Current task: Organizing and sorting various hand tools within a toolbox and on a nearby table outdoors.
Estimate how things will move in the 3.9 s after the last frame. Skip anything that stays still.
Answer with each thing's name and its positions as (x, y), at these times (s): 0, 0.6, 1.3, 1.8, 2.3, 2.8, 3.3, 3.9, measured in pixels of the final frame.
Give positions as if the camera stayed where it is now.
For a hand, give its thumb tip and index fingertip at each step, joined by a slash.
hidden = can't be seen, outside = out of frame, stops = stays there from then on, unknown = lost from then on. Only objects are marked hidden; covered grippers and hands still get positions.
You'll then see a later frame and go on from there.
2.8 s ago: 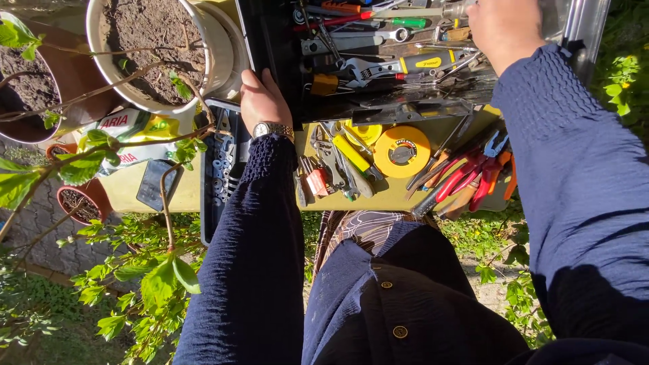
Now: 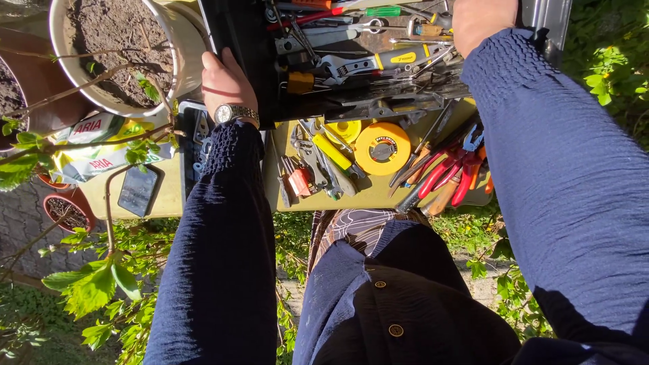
adjustable wrench with yellow and gray handle: (377, 63) (377, 63) (377, 63) (370, 67) (373, 71) (394, 25) (474, 94) (452, 192)
small metal valve fitting: hidden (443, 135) (420, 131) stops
left hand: (224, 49)/(220, 65) (243, 93)/(239, 103) (246, 90)/(241, 102) (243, 92)/(243, 106) (243, 92)/(241, 104) (244, 93)/(245, 106) (307, 196)/(310, 197) (407, 253)/(393, 224)
right hand: (466, 4)/(468, 3) (434, 153)/(446, 139) (423, 144)/(422, 132) (396, 52)/(386, 53) (388, 68)/(382, 65) (422, 49)/(434, 29) (472, 122)/(470, 102) (448, 207)/(445, 210)

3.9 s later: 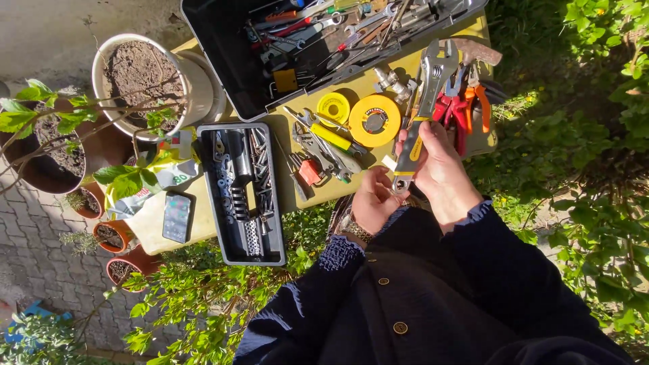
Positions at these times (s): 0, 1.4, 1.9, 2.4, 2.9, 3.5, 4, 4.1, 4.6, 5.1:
adjustable wrench with yellow and gray handle: (424, 112) (443, 104) (429, 110) stops
light gray plastic fitting: outside outside outside outside outside outside outside outside (406, 55) (396, 46)
left hand: (409, 192)/(388, 168) (354, 223)/(347, 222) (303, 285)/(299, 285) (285, 315)/(283, 314) (248, 122)/(234, 130) (210, 73)/(215, 89) (211, 71)/(215, 89) (211, 71)/(216, 88) (219, 75)/(220, 89) (217, 72)/(220, 87)
right hand: (422, 123)/(422, 129) (441, 125)/(446, 118) (463, 143)/(467, 133) (500, 148)/(496, 134) (400, 74)/(395, 60) outside outside outside (396, 77)/(407, 74) (389, 73)/(395, 67)

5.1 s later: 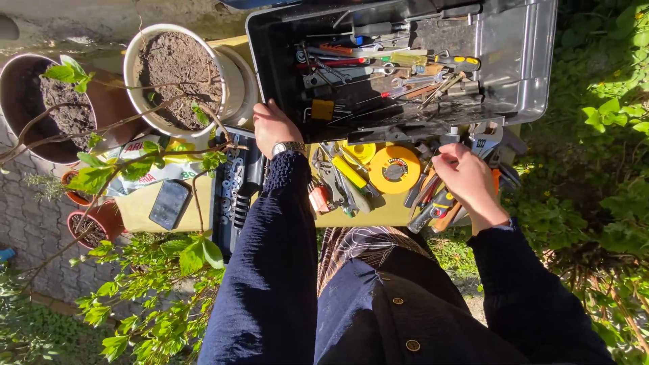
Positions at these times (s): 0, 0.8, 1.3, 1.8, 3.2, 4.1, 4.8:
hex key set in yellow holder: (322, 109) (322, 109) (326, 112) (319, 97) outside outside outside
left hand: (272, 101)/(269, 113) (269, 99)/(267, 112) (268, 100)/(266, 110) (274, 112)/(260, 106) outside outside outside
right hand: (435, 158)/(440, 151) (350, 113)/(344, 105) (331, 110)/(332, 120) (327, 105)/(324, 109) outside outside outside

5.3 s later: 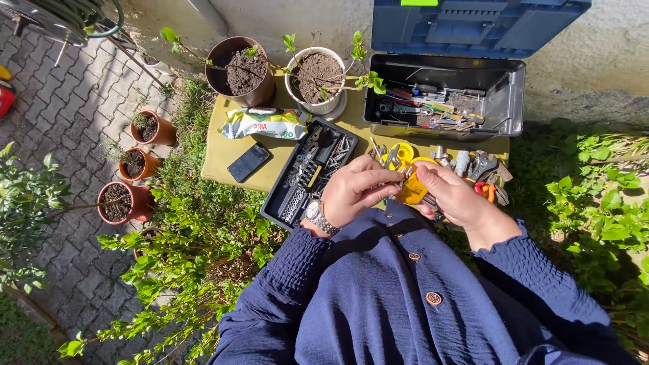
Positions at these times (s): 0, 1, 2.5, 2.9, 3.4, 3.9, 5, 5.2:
hex key set in yellow holder: (414, 185) (416, 155) (405, 162) stops
translucent yellow screwdriver: (443, 107) (443, 107) (449, 101) (449, 104) (457, 86) (419, 151) (408, 154) (408, 154)
left hand: (396, 189)/(401, 171) (381, 167)/(366, 156) (371, 92)/(367, 101) stops
right hand: (419, 166)/(397, 181) (417, 158)/(411, 152) (461, 106)/(462, 104) (465, 113)/(467, 113) (468, 102)/(469, 104) (424, 144)/(431, 150) (476, 98)/(476, 99) (484, 111)/(481, 110)

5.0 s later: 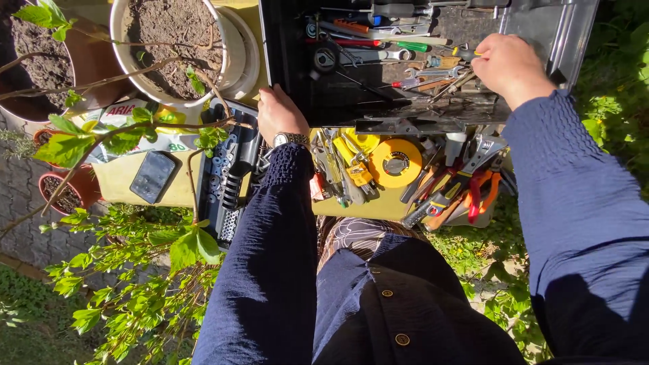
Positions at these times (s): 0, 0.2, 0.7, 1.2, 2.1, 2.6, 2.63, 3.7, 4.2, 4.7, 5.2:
black and yellow screwdriver: (469, 54) (468, 54) (464, 61) (472, 137) (339, 190) stops
screwdriver with dark gray handle: (391, 10) (391, 10) (391, 10) (391, 10) hidden hidden hidden (436, 75) (371, 202) (348, 182) (344, 182)
right hand: (475, 61)/(476, 58) (491, 64)/(486, 56) (480, 75)/(484, 67) (470, 161)/(478, 143) (386, 190)/(392, 176) (393, 66)/(398, 34) (392, 61)/(397, 27) (438, 91)/(441, 76) (377, 220)/(378, 206) (348, 196)/(359, 188) (382, 114)/(384, 109)

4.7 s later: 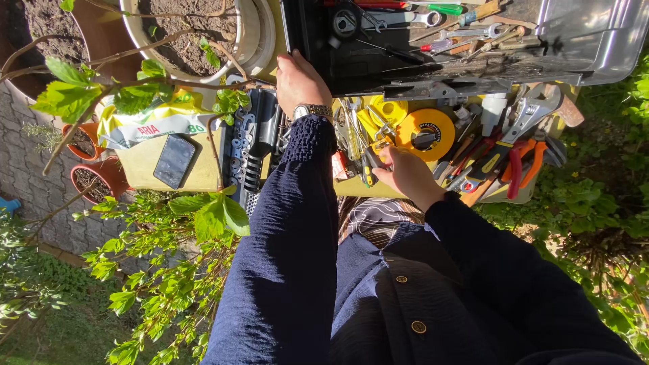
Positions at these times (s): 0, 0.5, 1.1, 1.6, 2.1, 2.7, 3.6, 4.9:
thin black screwdriver: (398, 54) (398, 54) (395, 51) (458, 85) (393, 158) (375, 156) (375, 156) hidden
wooden-handled tool: (481, 12) (481, 12) (481, 12) (481, 12) (481, 12) (481, 12) (481, 21) (359, 160)
left hand: (295, 53)/(298, 69) (295, 56)/(294, 68) (292, 54)/(292, 68) (293, 55)/(293, 70) (295, 52)/(296, 66) (296, 53)/(291, 63) (292, 53)/(292, 68) (313, 270)/(299, 257)
right hand: (374, 172)/(385, 164) (414, 76)/(415, 71) (411, 66)/(413, 70) (482, 126)/(472, 108) (401, 172)/(394, 163) (446, 137)/(439, 120) (492, 24)/(488, 21) (354, 185)/(363, 177)

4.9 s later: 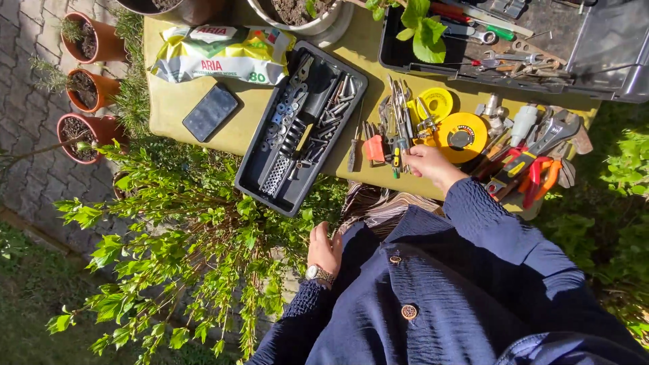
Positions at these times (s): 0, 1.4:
left hand: (343, 235)/(328, 222) (398, 49)/(376, 38)
right hand: (401, 158)/(407, 156) (579, 20)/(594, 4)

